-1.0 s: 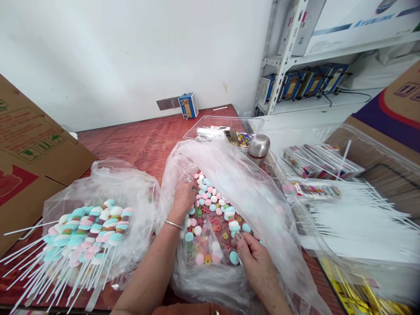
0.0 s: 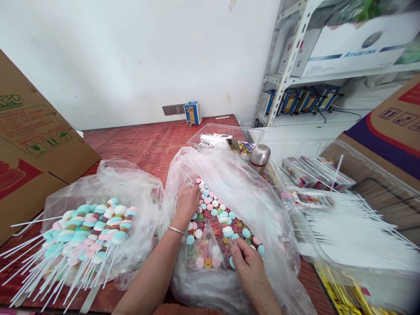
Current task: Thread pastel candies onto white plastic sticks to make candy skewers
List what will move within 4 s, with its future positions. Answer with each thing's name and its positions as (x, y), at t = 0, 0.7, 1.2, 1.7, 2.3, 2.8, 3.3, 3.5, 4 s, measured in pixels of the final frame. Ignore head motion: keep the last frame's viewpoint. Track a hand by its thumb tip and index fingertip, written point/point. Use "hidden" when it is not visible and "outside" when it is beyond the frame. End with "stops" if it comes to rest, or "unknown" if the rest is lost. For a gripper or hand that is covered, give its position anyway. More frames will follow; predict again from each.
pastel candy skewer: (226, 225) (228, 226) (229, 230) (230, 233) (206, 197) (204, 194) (214, 195) (218, 196) (220, 214)
pink candy piece: hidden hidden hidden hidden hidden hidden (207, 208) (208, 205) (200, 200)
left hand: (198, 193)/(202, 191) (223, 209)/(224, 209) (226, 210)/(230, 211) (220, 216)/(226, 215) (201, 208)/(203, 205) (200, 203)/(202, 198) (206, 200)/(209, 202) (209, 204)/(210, 202) (206, 202)/(203, 198)
right hand: (231, 242)/(234, 256) (230, 243)/(232, 259) (235, 255)/(229, 248) (231, 246)/(225, 246) (209, 202)/(207, 204) (206, 199)/(206, 200) unknown

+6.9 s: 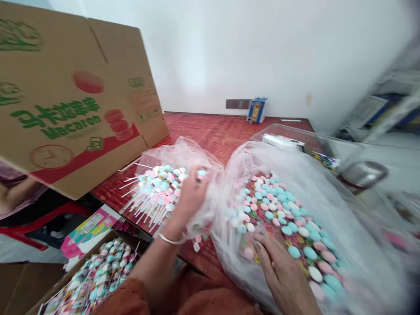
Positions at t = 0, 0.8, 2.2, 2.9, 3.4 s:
large plastic bag of loose candies: (292, 223) (287, 230) (287, 217) (282, 229) (283, 222)
right hand: (257, 245)/(249, 238) (263, 290)/(264, 287) (280, 269)/(278, 259) (321, 241)/(341, 219) (328, 228)/(349, 208)

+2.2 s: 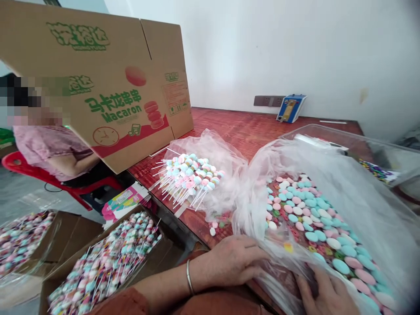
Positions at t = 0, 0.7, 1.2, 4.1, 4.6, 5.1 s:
large plastic bag of loose candies: (315, 223) (311, 235) (313, 229) (308, 219) (305, 216) (313, 221)
left hand: (264, 272)/(269, 262) (262, 213)/(261, 192) (270, 166)/(267, 161) unknown
right hand: (299, 274)/(297, 265) (357, 251)/(389, 231) (368, 242)/(403, 225) (327, 253)/(346, 238) (350, 239)/(355, 232) outside

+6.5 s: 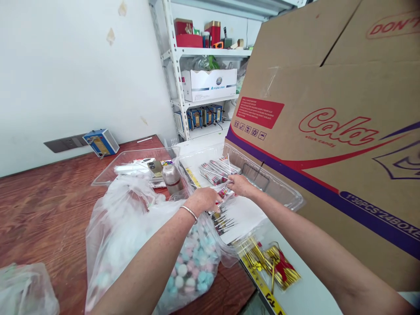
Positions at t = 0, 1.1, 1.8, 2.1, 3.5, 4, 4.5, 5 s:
stack of printed candy wrappers: (222, 192) (160, 239) outside (128, 245) (85, 309) (92, 283) (118, 293) (119, 291)
left hand: (219, 211)/(221, 203) (177, 306)/(177, 285) outside (120, 295)/(119, 271) outside outside/(55, 309) (103, 308)/(112, 302) (101, 303)/(110, 288)
right hand: (223, 187)/(225, 184) (167, 233)/(172, 226) (122, 292)/(124, 308) (141, 237)/(147, 238) (97, 310)/(89, 294) (72, 281)/(86, 269) (166, 231)/(168, 220) (128, 275)/(129, 274)

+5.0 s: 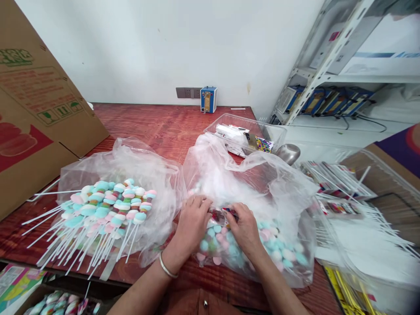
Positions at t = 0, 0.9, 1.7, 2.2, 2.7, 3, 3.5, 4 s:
right hand: (226, 210)/(224, 209) (228, 218)/(233, 233) (216, 255)/(215, 235) (218, 254)/(211, 250) (214, 254)/(210, 246) (221, 253)/(213, 249) (218, 251)/(225, 267) (211, 271)/(210, 252)

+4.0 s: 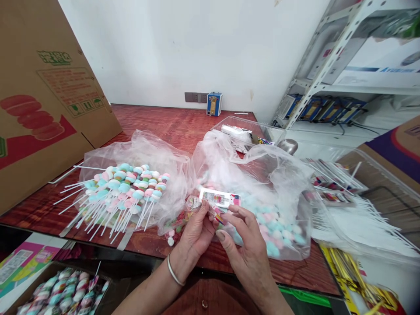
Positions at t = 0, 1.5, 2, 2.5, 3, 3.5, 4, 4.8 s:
single clear printed wrapper: (207, 209) (147, 203) (206, 198) (212, 198) (217, 193) (219, 193) (221, 190) (220, 186)
pink and blue candy skewer: hidden (212, 185) (229, 207) (248, 229) (232, 220) (234, 218) (230, 211) (231, 203)
left hand: (208, 201)/(209, 201) (145, 195)/(146, 197) (204, 192)/(205, 194) (219, 192)/(216, 192) (226, 184)/(222, 187) (228, 184)/(229, 186) (226, 185)/(231, 189) (232, 188)/(228, 186)
right hand: (222, 230)/(221, 215) (217, 210)/(214, 214) unknown

